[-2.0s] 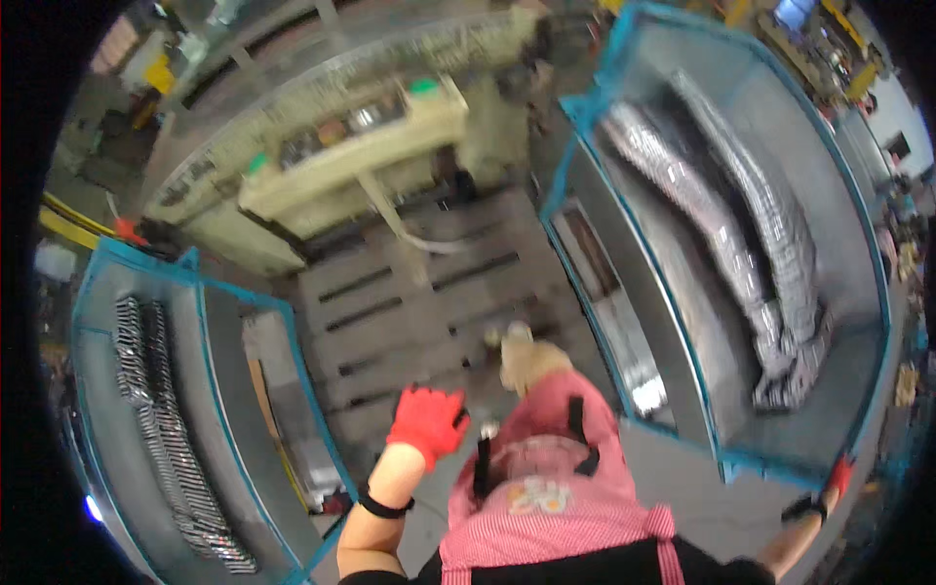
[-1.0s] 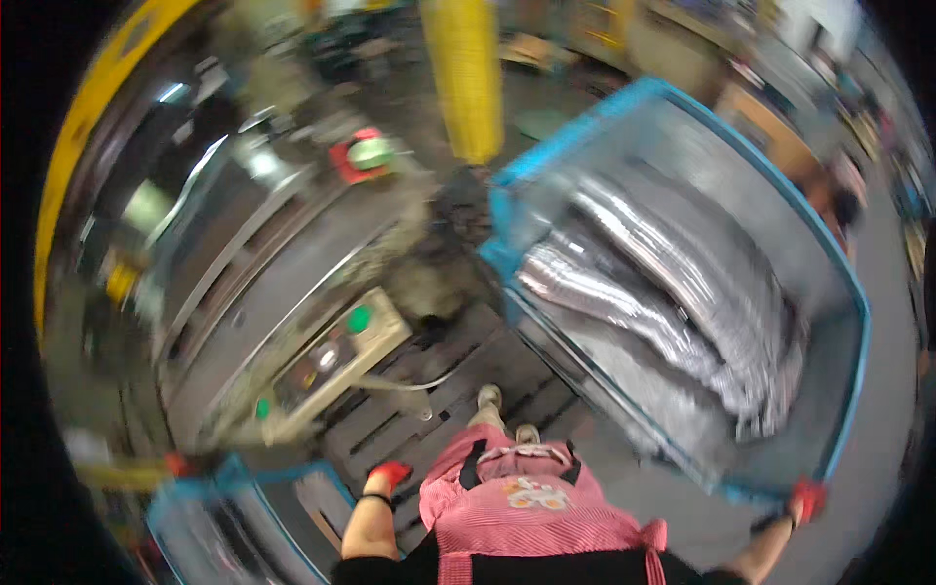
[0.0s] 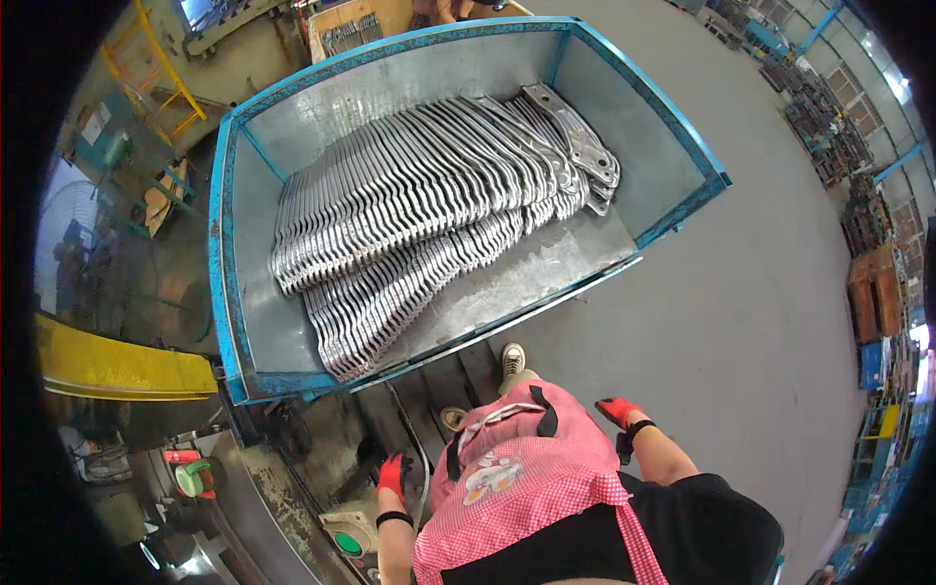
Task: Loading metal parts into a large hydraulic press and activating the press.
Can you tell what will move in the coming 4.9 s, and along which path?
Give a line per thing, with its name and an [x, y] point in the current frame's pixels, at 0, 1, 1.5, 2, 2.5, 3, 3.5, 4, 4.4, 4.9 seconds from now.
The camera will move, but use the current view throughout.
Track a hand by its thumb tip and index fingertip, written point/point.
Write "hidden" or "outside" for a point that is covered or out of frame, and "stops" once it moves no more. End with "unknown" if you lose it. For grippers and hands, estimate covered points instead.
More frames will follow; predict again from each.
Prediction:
left hand: [401, 457]/[403, 454] [397, 397]/[389, 394] [288, 305]/[295, 284] [292, 289]/[296, 269] [293, 278]/[315, 255] [296, 280]/[310, 261] [290, 301]/[297, 282] [285, 300]/[293, 282] [285, 291]/[293, 272] [278, 280]/[286, 271]
right hand: [596, 403]/[599, 404] [601, 337]/[599, 341] [464, 249]/[460, 232] [345, 292]/[337, 290] [367, 316]/[365, 299] [370, 298]/[364, 284] [348, 297]/[347, 298] [345, 266]/[329, 286] [345, 282]/[337, 282] [317, 284]/[302, 290]

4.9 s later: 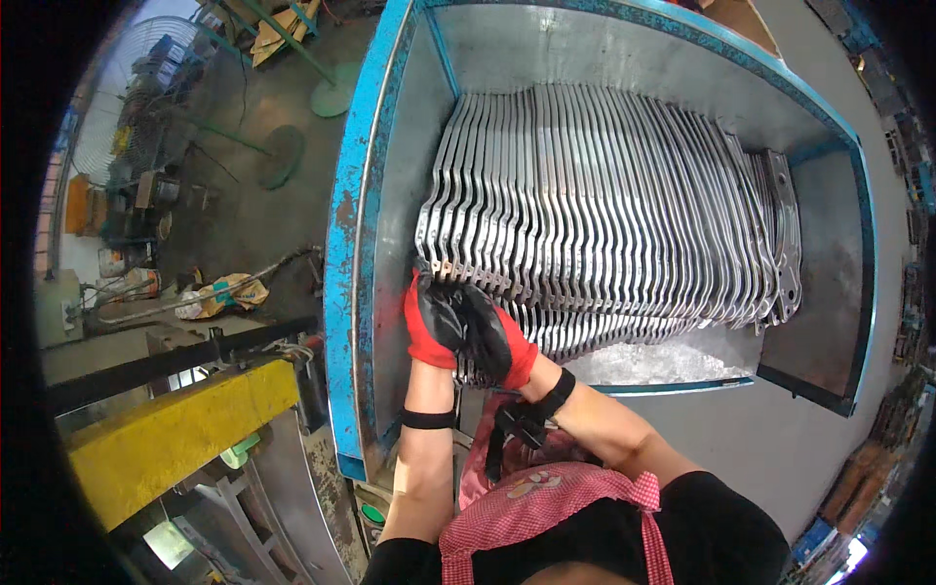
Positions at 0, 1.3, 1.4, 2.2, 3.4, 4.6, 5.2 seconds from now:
stack of stamped metal brackets: [465, 187] [465, 187] [465, 187] [469, 213] [470, 223] [480, 303] [484, 286]
left hand: [421, 273]/[438, 268] [437, 294]/[434, 273] [439, 298]/[435, 278] [439, 306]/[429, 288] [438, 303]/[433, 284] [448, 393]/[446, 381] [452, 307]/[474, 304]
right hand: [475, 302]/[449, 294] [488, 338]/[495, 300] [490, 342]/[497, 303] [501, 338]/[500, 305] [506, 331]/[505, 318] [528, 417]/[528, 391] [512, 314]/[532, 298]

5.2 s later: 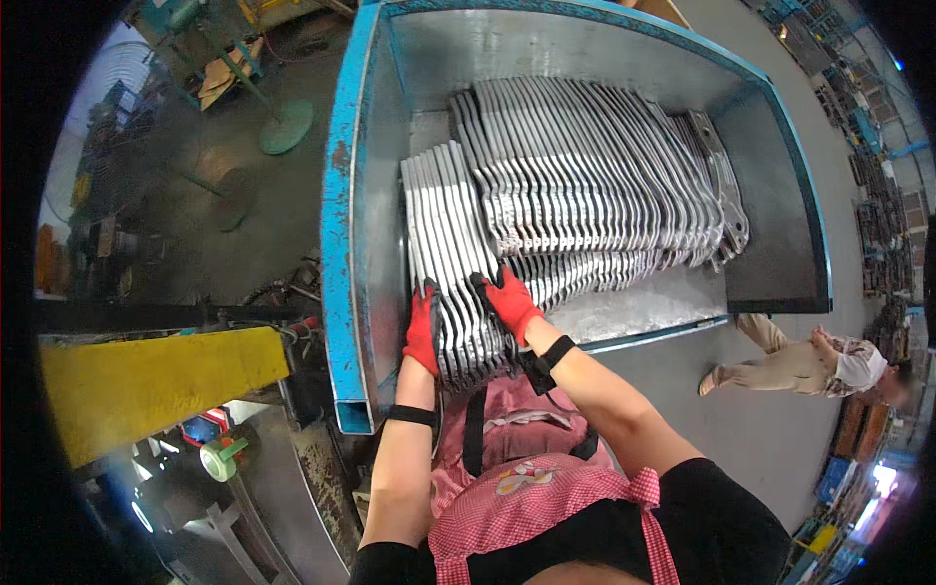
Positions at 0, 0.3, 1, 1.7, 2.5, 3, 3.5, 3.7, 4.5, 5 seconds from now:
stack of stamped metal brackets: [450, 263] [459, 305] [475, 321] [478, 334] [488, 357] [496, 360] [508, 387] [520, 393] [449, 551] outside
left hand: [423, 287]/[443, 284] [446, 352]/[453, 337] [460, 381]/[474, 363] [457, 390]/[455, 387] [483, 421]/[484, 402] [498, 425]/[455, 393] [524, 469]/[474, 433] [535, 488]/[481, 452] outside outside
right hand: [482, 281]/[497, 267] [493, 334]/[504, 314] [509, 318]/[513, 310] [511, 318]/[496, 319] [525, 315]/[503, 333] [504, 321]/[484, 332] [524, 346]/[507, 353] [558, 324]/[539, 335] [450, 495]/[440, 505] [356, 552]/[355, 560]

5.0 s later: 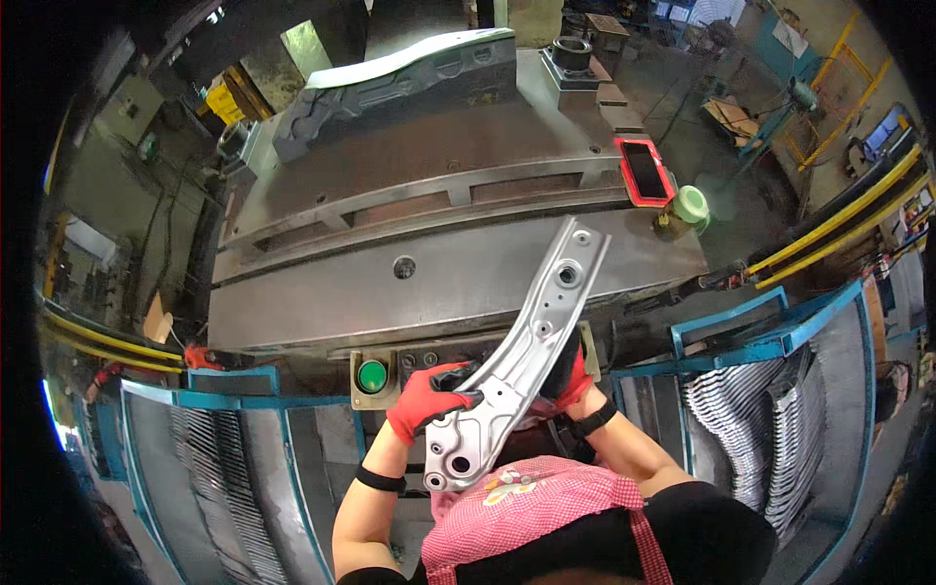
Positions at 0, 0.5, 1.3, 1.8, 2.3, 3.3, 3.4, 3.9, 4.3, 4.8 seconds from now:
stack of stamped metal brackets: [519, 358] [501, 301] [499, 226] [485, 235] [504, 236] [512, 243] stops
stamped metal bracket: hidden hidden hidden hidden hidden [511, 231] [508, 227] [408, 93] [404, 99] [391, 100]
left hand: [469, 399]/[467, 370] [464, 307]/[468, 287] [418, 256]/[388, 217] [411, 270]/[381, 249] [423, 274]/[423, 251] [340, 324]/[311, 304] [332, 338]/[302, 323] [315, 345]/[281, 332] [331, 367]/[300, 365] [383, 372]/[361, 374]
right hand: [564, 324]/[539, 319] [546, 298]/[530, 274] [561, 272]/[576, 235] [511, 262]/[493, 196] [524, 258]/[508, 195] [530, 257]/[504, 193] [529, 255]/[506, 184] [387, 112]/[355, 78] [374, 125]/[341, 85] [637, 245]/[677, 220]

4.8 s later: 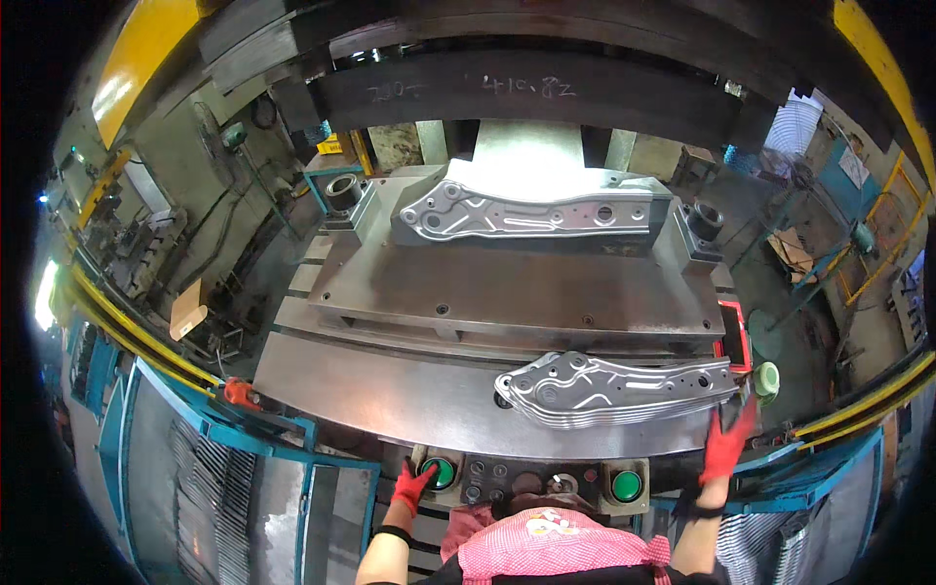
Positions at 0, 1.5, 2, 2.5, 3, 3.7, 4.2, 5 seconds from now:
stamped metal bracket: [524, 215] [524, 215] [524, 215] [524, 215] [524, 215] [524, 215] [516, 219] [370, 398]
left hand: [433, 468]/[404, 460] [435, 475]/[398, 455] [437, 474]/[399, 454] [437, 477]/[400, 454] [437, 476]/[400, 452] [330, 419]/[292, 399] [517, 226]/[523, 188] [364, 395]/[376, 380]
right hand: [715, 413]/[751, 393] [619, 487]/[653, 478] [622, 487]/[651, 477] [617, 492]/[646, 479] [619, 491]/[645, 479] [691, 435]/[740, 404] [614, 425]/[616, 358] [638, 419]/[625, 352]

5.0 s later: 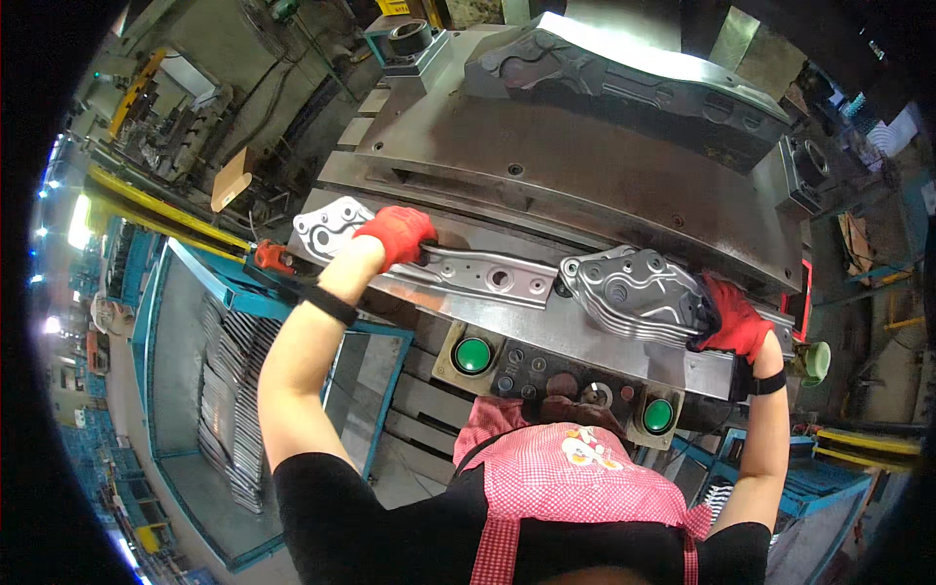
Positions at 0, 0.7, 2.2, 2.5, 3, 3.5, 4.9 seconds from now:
stamped metal bracket: [420, 260] [460, 260] stops
stamped metal bracket: [668, 294] [660, 91] [654, 89] [654, 89] [654, 89] [654, 89] [455, 258]
left hand: [414, 256]/[431, 240] [465, 263]/[458, 219] [474, 356]/[439, 326] [471, 355]/[437, 324] [469, 352]/[438, 320] [462, 251]/[473, 220] [485, 299]/[506, 235]
right hand: [699, 352]/[706, 273] [653, 118]/[645, 63] [643, 416]/[678, 411] [643, 418]/[679, 412] [641, 409]/[678, 406] [716, 387]/[759, 348] [699, 357]/[715, 285]

